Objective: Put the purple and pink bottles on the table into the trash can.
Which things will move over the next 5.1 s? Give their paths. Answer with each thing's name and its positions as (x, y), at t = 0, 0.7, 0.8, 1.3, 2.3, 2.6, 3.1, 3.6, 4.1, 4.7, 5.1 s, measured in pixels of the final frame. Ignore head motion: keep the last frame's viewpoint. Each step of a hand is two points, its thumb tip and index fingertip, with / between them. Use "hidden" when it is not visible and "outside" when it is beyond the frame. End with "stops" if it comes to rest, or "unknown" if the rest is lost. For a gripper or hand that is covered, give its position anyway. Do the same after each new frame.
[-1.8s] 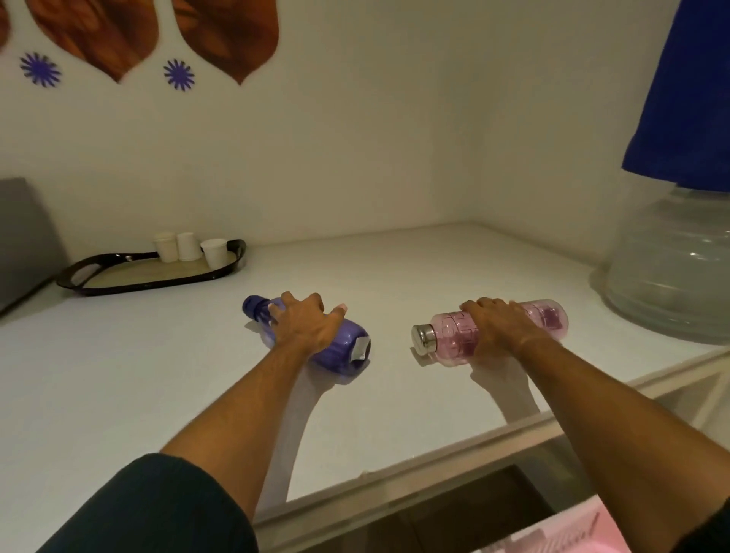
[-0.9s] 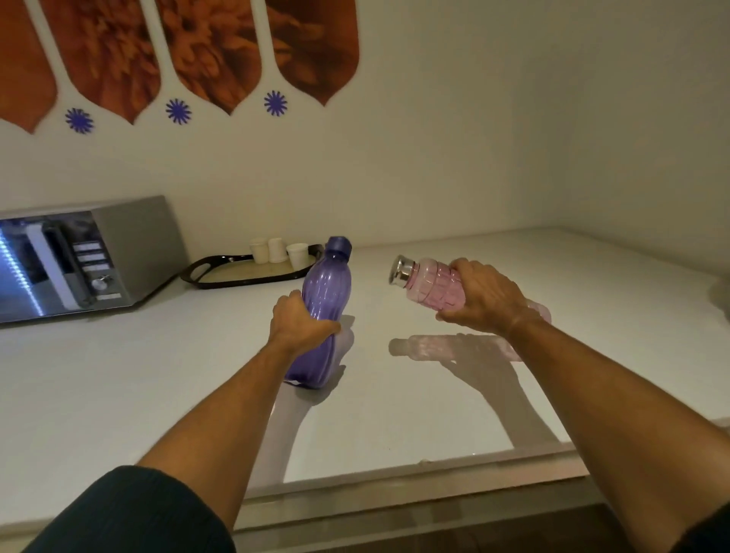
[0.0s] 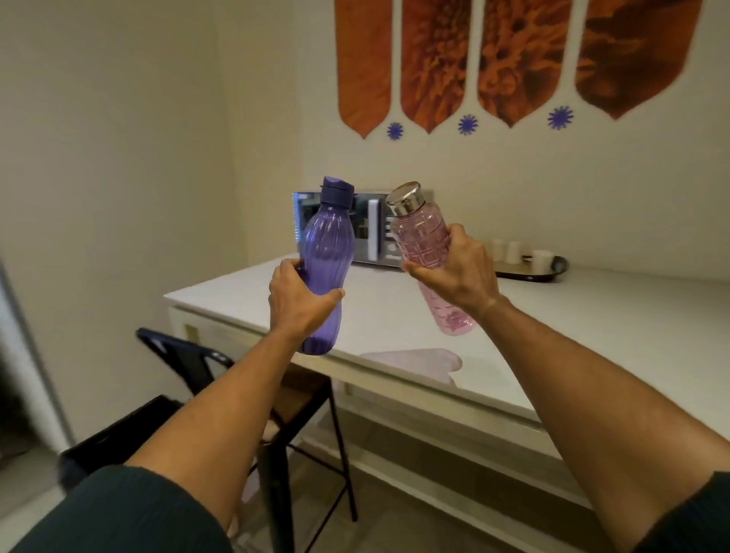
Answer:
purple plastic bottle: (326, 265) (30, 341) outside outside (57, 393) (99, 401) (135, 445) (130, 457) (140, 448) hidden hidden
pink bottle with steel cap: (431, 260) (169, 316) (134, 327) (65, 348) (103, 391) (129, 406) (149, 456) (150, 479) hidden hidden hidden
left hand: (343, 288)/(305, 262) (57, 363)/outside (31, 372)/outside outside (61, 399)/(55, 391) (99, 407)/(95, 402) (132, 450)/(130, 446) (127, 463)/(128, 458) (129, 461)/(137, 450) (122, 435)/(136, 414) (101, 414)/(117, 390)
right hand: (401, 265)/(439, 234) (123, 313)/(178, 290) (93, 323)/(148, 301) (27, 342)/(76, 327) (89, 378)/(123, 379) (121, 396)/(147, 400) (149, 442)/(167, 457) (160, 459)/(172, 483) (151, 460)/(169, 468) (134, 428)/(164, 420) (114, 407)/(147, 397)

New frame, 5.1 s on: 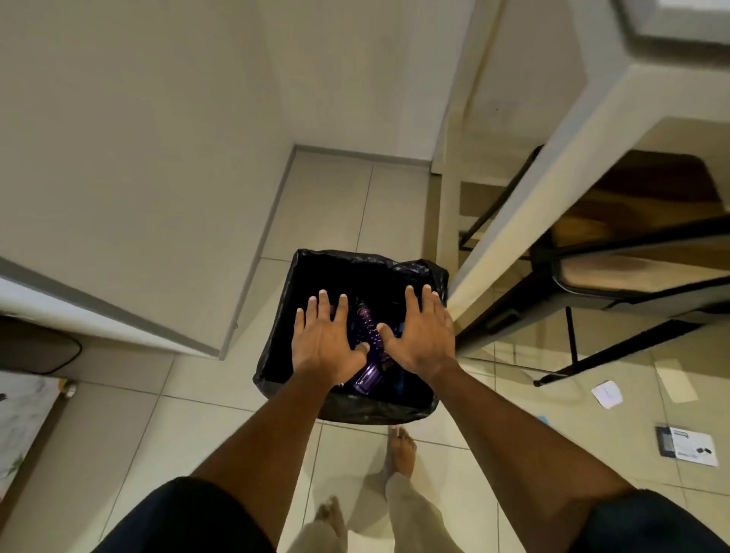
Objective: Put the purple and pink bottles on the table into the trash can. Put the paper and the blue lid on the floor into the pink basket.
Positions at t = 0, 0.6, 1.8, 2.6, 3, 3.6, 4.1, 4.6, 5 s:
blue plastic lid: (543, 421) (543, 421) (543, 421) (543, 421) (543, 421) (543, 421) (543, 421) (543, 421) (545, 451)
left hand: (368, 340)/(341, 288) (450, 434)/(429, 338) outside outside outside outside (698, 492)/(649, 465) (600, 475)/(564, 456) (548, 462)/(517, 447)
right hand: (382, 322)/(415, 284) (477, 428)/(553, 383) outside outside outside outside (723, 468)/(715, 435) (645, 430)/(639, 406) (617, 407)/(601, 386)

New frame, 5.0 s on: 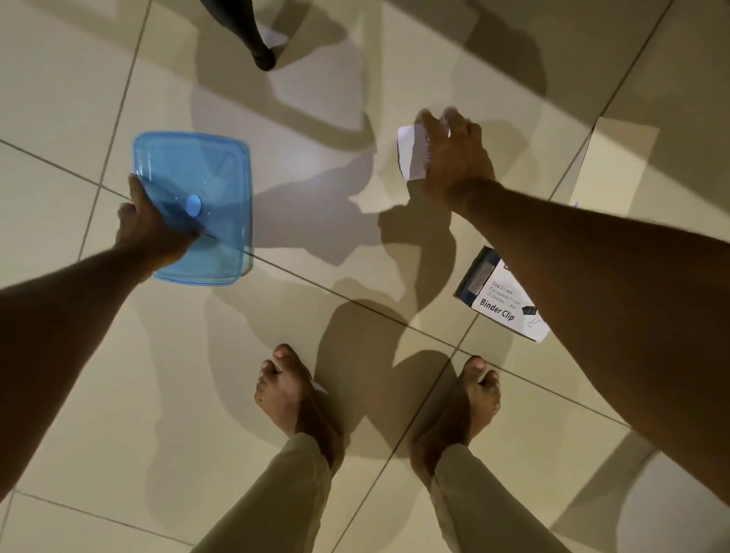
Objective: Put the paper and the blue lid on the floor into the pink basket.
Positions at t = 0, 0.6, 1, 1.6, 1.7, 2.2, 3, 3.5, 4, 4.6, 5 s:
blue plastic lid: (194, 206) (213, 215) (251, 210) (354, 262) (367, 271) (386, 269) (390, 247) stops
small white handwritten paper note: (419, 152) (419, 186) (450, 199) (530, 282) (531, 283) (542, 281) (543, 288) (556, 310) (544, 305) (496, 255) (490, 260)
binder clip box: (506, 295) (506, 295) (506, 295) (506, 295) (511, 297) (499, 293) (491, 290) (496, 287) (498, 280) (460, 238) (454, 245)
beige paper sheet: (614, 169) (614, 169) (614, 169) (614, 169) (614, 169) (614, 169) (614, 169) (614, 169) (614, 169) (614, 169) (599, 179)
left hand: (206, 231)/(143, 182) (194, 257)/(144, 221) (219, 249)/(208, 237) (310, 283)/(308, 275) (320, 288)/(319, 279) (344, 286)/(338, 273) (460, 309)/(433, 299) (483, 294)/(468, 275) (500, 280)/(461, 247) (464, 242)/(423, 203) (459, 249)/(418, 208)
right hand: (426, 177)/(426, 121) (432, 197)/(441, 164) (459, 209)/(462, 202) (517, 292)/(536, 278) (514, 294)/(540, 270) (515, 291)/(534, 276) (515, 291)/(533, 284) (520, 307)/(514, 292) (510, 287)/(523, 303) (602, 198)/(641, 195) (583, 200)/(619, 206)

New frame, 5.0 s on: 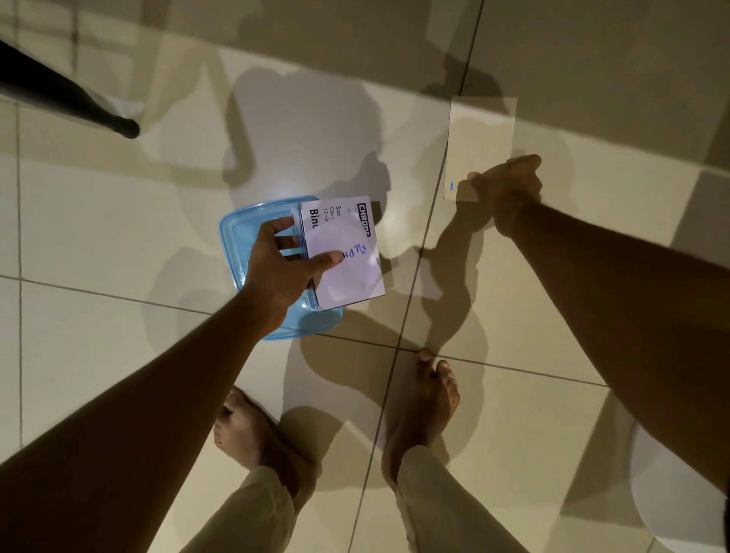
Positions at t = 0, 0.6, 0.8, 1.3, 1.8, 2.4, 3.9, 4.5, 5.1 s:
small white handwritten paper note: (344, 261) (343, 267) (338, 267) (333, 274) (291, 268) hidden hidden hidden hidden
binder clip box: (340, 252) (338, 258) (335, 258) (330, 265) (297, 259) (243, 284) hidden hidden hidden
beige paper sheet: (479, 148) (472, 160) (469, 163) (452, 168) (342, 236) (245, 279) hidden hidden hidden
left hand: (339, 255)/(299, 225) (337, 261)/(297, 229) (333, 261)/(293, 232) (325, 270)/(294, 245) (294, 270)/(271, 244) (214, 297)/(194, 273) unknown
right hand: (472, 173)/(513, 168) (458, 189)/(497, 186) (455, 190)/(501, 181) (462, 194)/(478, 202) (378, 259)/(367, 249) (326, 261)/(322, 262) unknown

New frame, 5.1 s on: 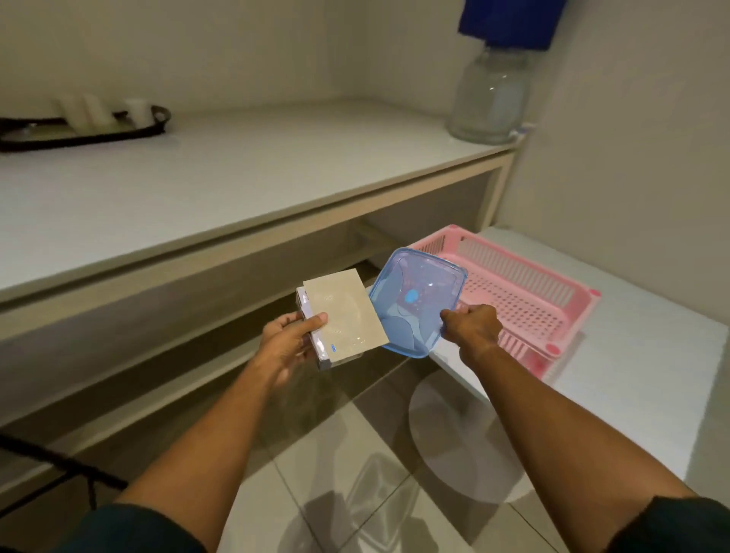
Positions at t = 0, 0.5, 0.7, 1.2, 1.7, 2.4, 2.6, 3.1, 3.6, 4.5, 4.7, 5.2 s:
blue plastic lid: (415, 300) (452, 266) (465, 259) (463, 253) (450, 266) (442, 269) stops
small white handwritten paper note: hidden hidden hidden hidden hidden hidden (445, 228) (458, 231) (470, 239) (503, 250) stops
binder clip box: (332, 325) (376, 280) (394, 269) (415, 253) (409, 245) (446, 239) (456, 245) (459, 250) (467, 259) (496, 269) stops
beige paper sheet: (344, 315) (369, 230) (394, 216) (434, 195) (421, 178) (438, 151) (446, 147) (485, 207) (493, 195) stops
left hand: (326, 320)/(317, 316) (372, 269)/(368, 268) (389, 259)/(385, 260) (410, 243)/(405, 249) (405, 237)/(403, 239) (445, 233)/(441, 233) (453, 238)/(449, 240) (455, 242)/(449, 244) (463, 250)/(460, 253) (495, 259)/(487, 258) (493, 261)/(486, 260) (493, 265)/(487, 264)
right hand: (440, 312)/(448, 318) (472, 283)/(478, 291) (481, 274)/(487, 283) (476, 263)/(482, 270) (464, 277)/(470, 284) (472, 238)/(471, 243) (491, 244)/(489, 248) (518, 295)/(519, 297) (511, 268)/(513, 270) (505, 273)/(516, 274) (516, 275)/(520, 277) (509, 276)/(514, 280)

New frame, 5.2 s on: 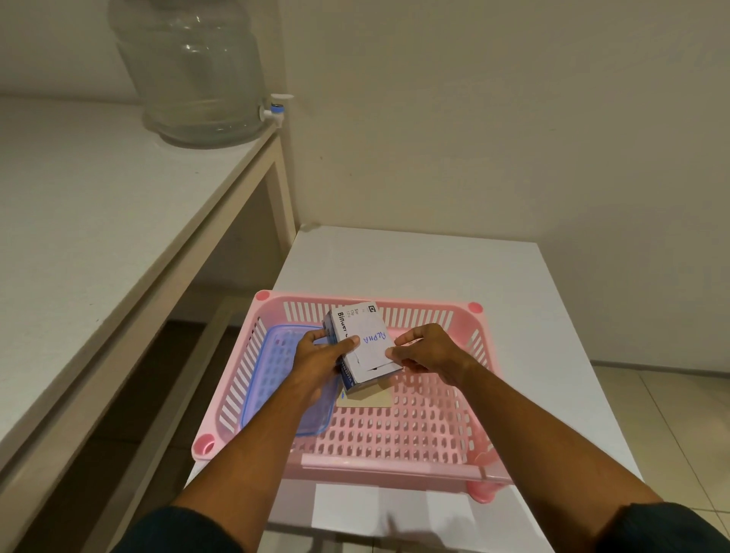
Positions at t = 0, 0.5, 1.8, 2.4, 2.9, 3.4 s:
small white handwritten paper note: (372, 341) (380, 336) (434, 367) (434, 367) (434, 367) hidden
binder clip box: (362, 345) (366, 344) (376, 373) (413, 380) (409, 398) (405, 348)
left hand: (356, 343)/(342, 336) (365, 339)/(340, 331) (366, 358)/(362, 345) (370, 363)/(363, 365) (369, 375)/(365, 375) (385, 363)/(376, 365)
right hand: (388, 354)/(396, 355) (401, 342)/(405, 345) (403, 325)/(400, 327) (435, 359)/(434, 357) (437, 387)/(436, 388) (427, 379)/(419, 371)

